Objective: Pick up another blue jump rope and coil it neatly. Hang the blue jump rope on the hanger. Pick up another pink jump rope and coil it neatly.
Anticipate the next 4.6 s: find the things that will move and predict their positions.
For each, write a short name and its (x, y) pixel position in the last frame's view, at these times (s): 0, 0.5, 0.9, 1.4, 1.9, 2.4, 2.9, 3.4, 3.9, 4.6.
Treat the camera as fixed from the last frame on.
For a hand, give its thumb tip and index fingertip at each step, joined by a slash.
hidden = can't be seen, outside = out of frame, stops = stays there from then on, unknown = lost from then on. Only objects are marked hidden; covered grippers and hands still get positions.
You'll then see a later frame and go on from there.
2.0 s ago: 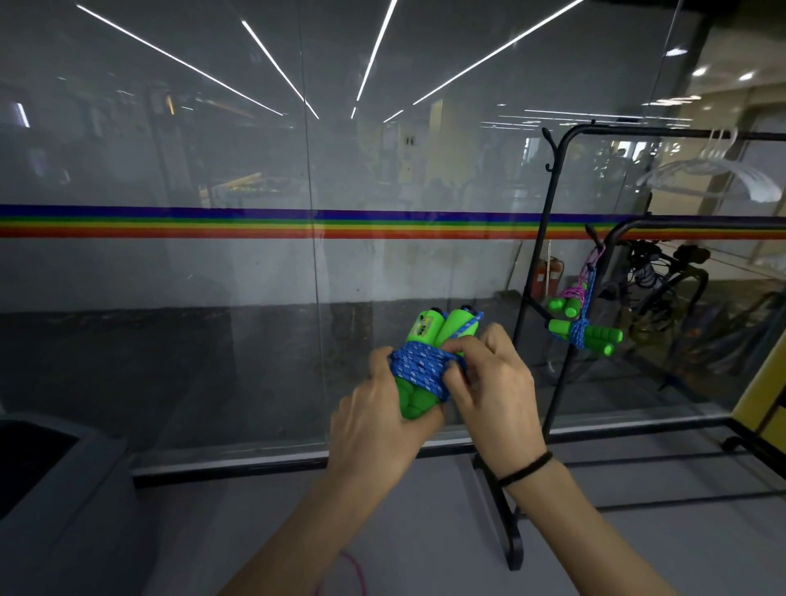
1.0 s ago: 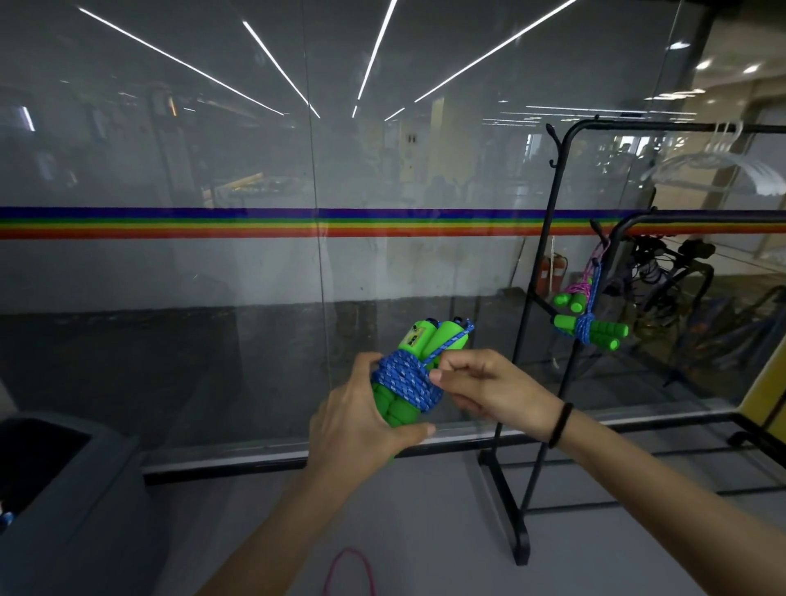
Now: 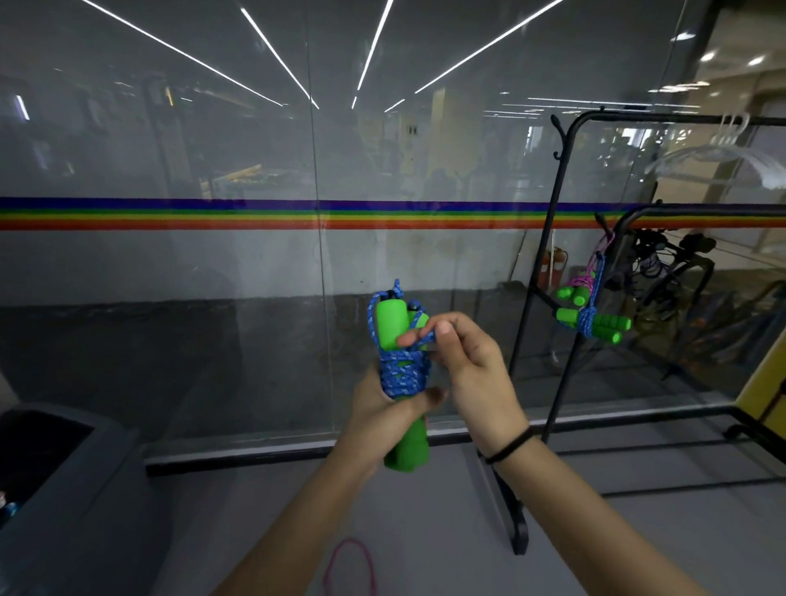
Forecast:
blue jump rope with green handles: (403, 374) (376, 387) (436, 413) (549, 323) (549, 244) (520, 177) (540, 179) (536, 173) (541, 186) (541, 186)
left hand: (446, 400)/(432, 372) (412, 427)/(412, 412) (444, 376)/(426, 342) (535, 309)/(536, 306) (531, 236)/(537, 236) (516, 162)/(519, 163) (554, 164)/(551, 166) (532, 181)/(533, 183) (434, 284)/(438, 283) (253, 479)/(257, 479)
right hand: (436, 322)/(417, 338) (439, 341)/(422, 364) (444, 337)/(434, 348) (540, 300)/(542, 289) (550, 237)/(543, 232) (531, 159)/(530, 161) (563, 156)/(565, 157) (539, 182)/(540, 183) (464, 266)/(462, 270) (293, 485)/(290, 490)

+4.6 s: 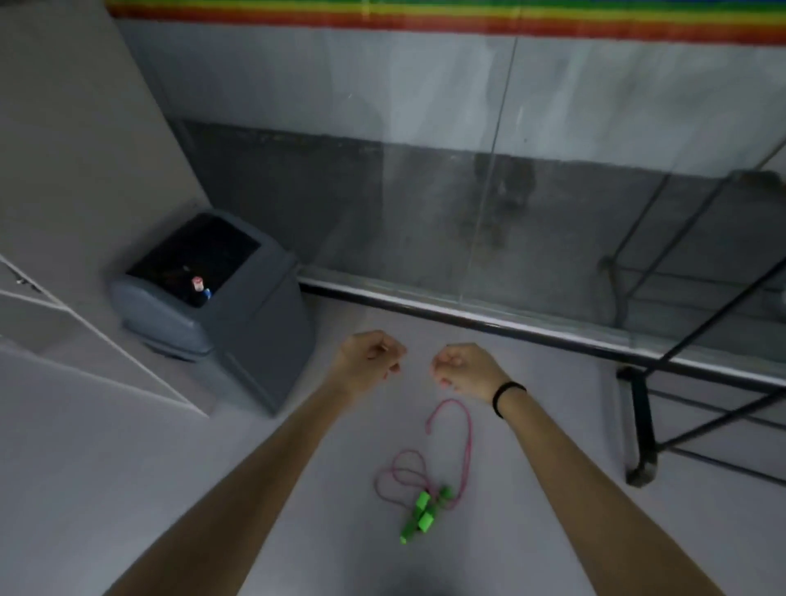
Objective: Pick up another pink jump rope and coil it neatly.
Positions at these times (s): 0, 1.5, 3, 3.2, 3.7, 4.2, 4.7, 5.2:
pink jump rope with green handles: (426, 501) (430, 531) hidden hidden hidden hidden hidden hidden
left hand: (397, 354)/(402, 357) (396, 491)/(400, 496) (484, 219)/(507, 194) (557, 161)/(597, 130) (608, 162)/(673, 111) outside (744, 54)/outside (672, 305)/(718, 277)
right hand: (438, 372)/(433, 376) (434, 499)/(438, 510) outside/(674, 92) outside/(663, 18) (723, 300)/(692, 295) outside outside outside

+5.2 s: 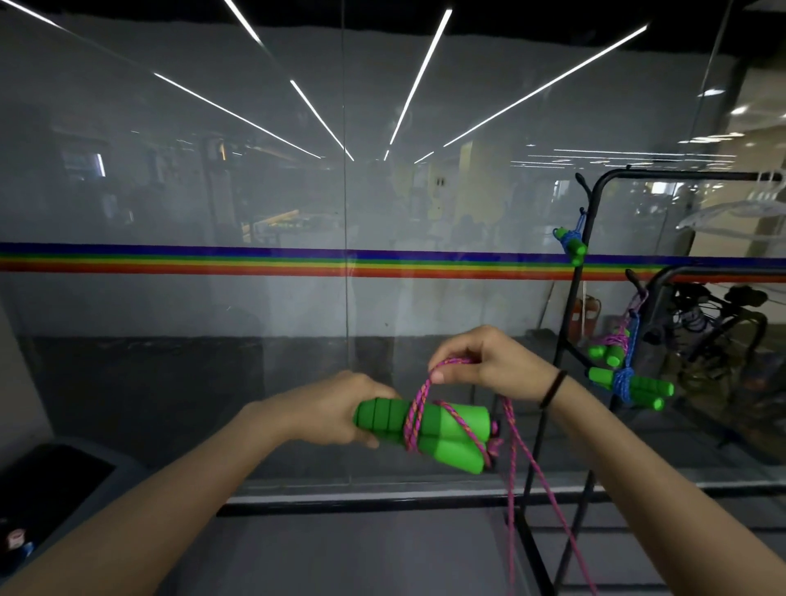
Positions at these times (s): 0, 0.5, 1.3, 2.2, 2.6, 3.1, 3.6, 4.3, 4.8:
pink jump rope with green handles: (420, 428) (387, 339) (410, 328) (404, 354) (382, 392) (419, 387) (386, 382) (394, 368) (392, 367)
left hand: (378, 446)/(391, 428) (381, 383)/(372, 343) (406, 380)/(405, 359) (394, 398)/(391, 377) (352, 411)/(362, 377) (403, 417)/(414, 387) (362, 407)/(364, 379) (387, 423)/(388, 398) (396, 402)/(385, 384)
right hand: (430, 379)/(426, 379) (446, 401)/(453, 426) (430, 367)/(431, 397) (414, 386)/(412, 410) (401, 422)/(408, 427) (406, 400)/(412, 406) (420, 427)/(418, 425) (419, 366)/(430, 394) (432, 392)/(425, 385)

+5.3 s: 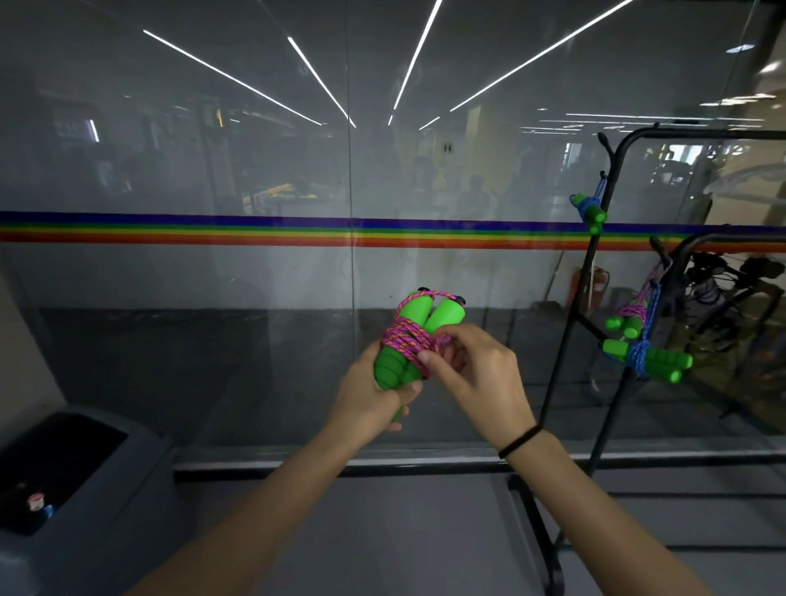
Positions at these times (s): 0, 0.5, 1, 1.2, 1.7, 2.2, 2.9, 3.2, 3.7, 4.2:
pink jump rope with green handles: (410, 342) (403, 346) (408, 359) (410, 370) (412, 363) (410, 382) (388, 324) (372, 342) (371, 356) (477, 367)
left hand: (421, 384)/(409, 350) (412, 386)/(399, 350) (414, 398)/(397, 340) (410, 404)/(399, 349) (417, 397)/(412, 363) (411, 411)/(403, 379) (390, 355)/(393, 348) (373, 379)/(388, 370) (402, 386)/(393, 382) (502, 382)/(489, 385)
right hand: (421, 351)/(433, 344) (422, 351)/(413, 329) (418, 368)/(423, 357) (423, 380)/(431, 382) (430, 354)/(430, 333) (427, 380)/(430, 381) (468, 302)/(484, 306) (456, 312)/(459, 329) (427, 345)/(438, 362) (521, 331)/(521, 345)

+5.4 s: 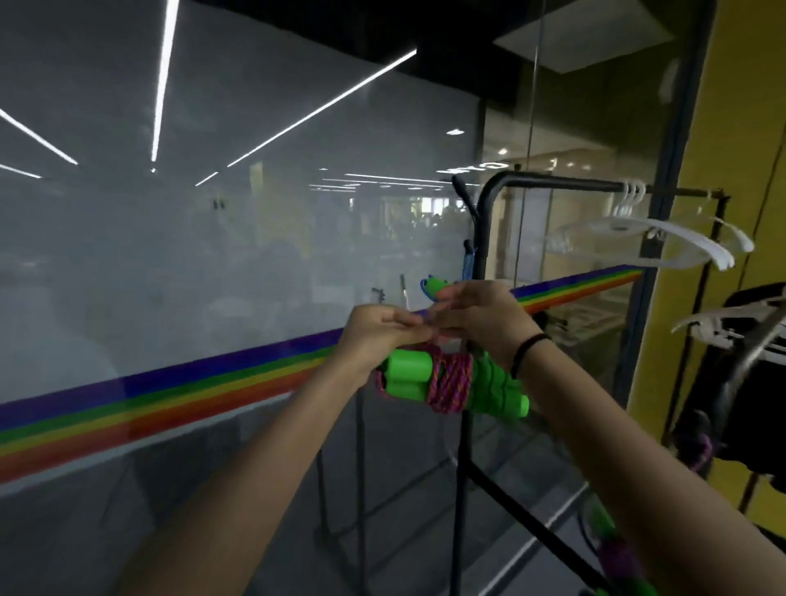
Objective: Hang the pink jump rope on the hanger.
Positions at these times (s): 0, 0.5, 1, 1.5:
pink jump rope with green handles: (451, 382) (444, 241) (471, 260) (463, 265)
left hand: (431, 337)/(425, 328) (436, 193)/(435, 197) (458, 217)/(456, 221) (437, 217)/(446, 221)
right hand: (433, 323)/(437, 301) (449, 191)/(444, 180) (476, 204)/(472, 198) (470, 205)/(465, 204)

